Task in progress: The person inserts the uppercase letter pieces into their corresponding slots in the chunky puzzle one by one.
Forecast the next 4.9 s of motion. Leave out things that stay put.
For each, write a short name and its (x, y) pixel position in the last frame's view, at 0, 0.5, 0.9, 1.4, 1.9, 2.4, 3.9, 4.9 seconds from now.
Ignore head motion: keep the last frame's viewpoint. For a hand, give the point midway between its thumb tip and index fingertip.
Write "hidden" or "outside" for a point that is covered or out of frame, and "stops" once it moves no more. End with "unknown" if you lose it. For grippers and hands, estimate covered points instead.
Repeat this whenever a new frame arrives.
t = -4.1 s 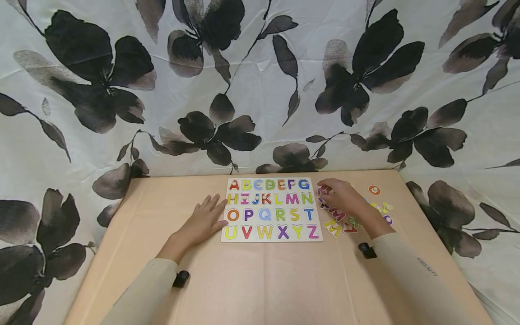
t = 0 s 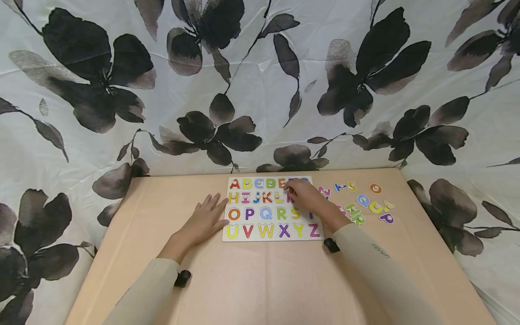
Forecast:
pink letter M piece: (338, 216) (338, 216) (338, 216) (337, 220) (336, 215) (314, 206) (290, 207) (292, 204)
right hand: (285, 194) (314, 195) (335, 212) (338, 220) (336, 215) (316, 208) (290, 205) (351, 213)

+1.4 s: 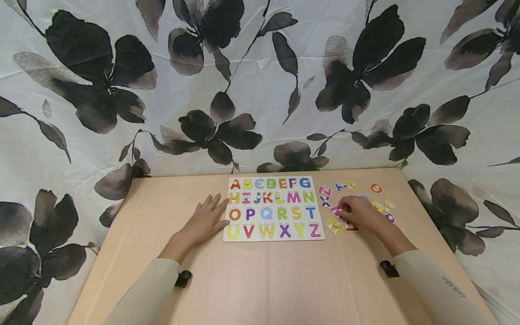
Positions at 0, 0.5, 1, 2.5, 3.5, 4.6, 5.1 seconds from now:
pink letter M piece: (338, 212) (336, 207) (315, 200) (292, 201) stops
green letter N piece: (352, 204) (352, 204) (352, 204) (352, 204) (352, 204) (336, 206) (316, 201)
right hand: (338, 213) (336, 208) (316, 202) (291, 201) (350, 206) (339, 206) (318, 201)

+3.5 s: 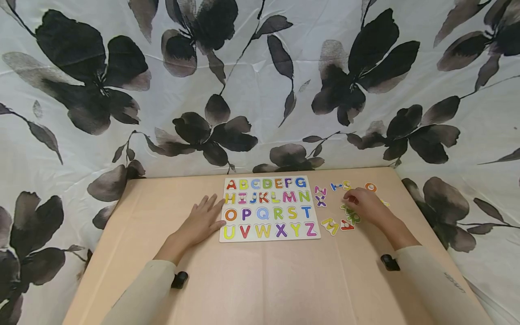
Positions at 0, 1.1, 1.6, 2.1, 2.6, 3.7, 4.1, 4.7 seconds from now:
green letter N piece: (348, 209) (331, 202) (311, 199) (303, 195) (302, 197) (303, 190) stops
right hand: (344, 203) (333, 203) (313, 199) (303, 198) (301, 199) (345, 189) (368, 185) (370, 188)

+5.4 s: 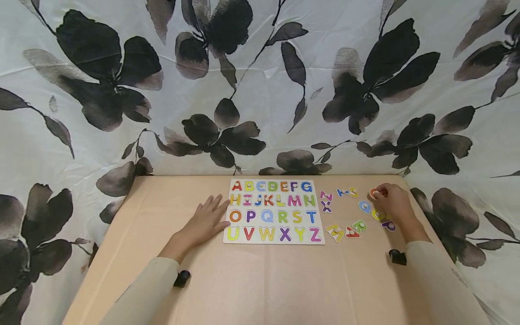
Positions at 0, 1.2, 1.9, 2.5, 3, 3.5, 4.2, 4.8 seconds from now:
orange letter O piece: (374, 194) (319, 198) (270, 204) (241, 211) (236, 212) stops
right hand: (377, 194) (318, 200) (268, 206) (237, 210) (231, 214) (231, 214) (256, 202) (310, 197)

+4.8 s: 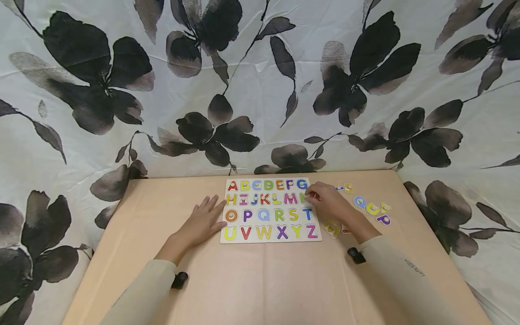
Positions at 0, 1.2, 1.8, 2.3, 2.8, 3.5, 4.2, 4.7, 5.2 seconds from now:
purple letter P piece: (383, 219) (383, 219) (384, 217) (377, 212) (352, 201) (302, 202) (260, 206) (246, 213) (245, 215)
right hand: (306, 199) (383, 218) (387, 221) (381, 215) (355, 203) (302, 202) (259, 207) (245, 214) (242, 216)

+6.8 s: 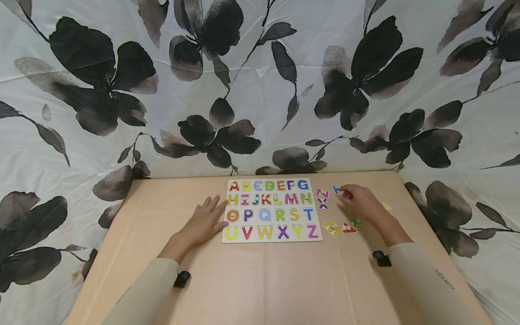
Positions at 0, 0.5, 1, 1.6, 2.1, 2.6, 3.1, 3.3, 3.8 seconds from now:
light blue letter Q piece: (361, 206) (361, 209) (361, 209) (341, 204) (308, 207) (276, 212) (262, 219) stops
right hand: (339, 195) (361, 206) (362, 210) (343, 205) (309, 207) (275, 212) (260, 221) (259, 221) (265, 213)

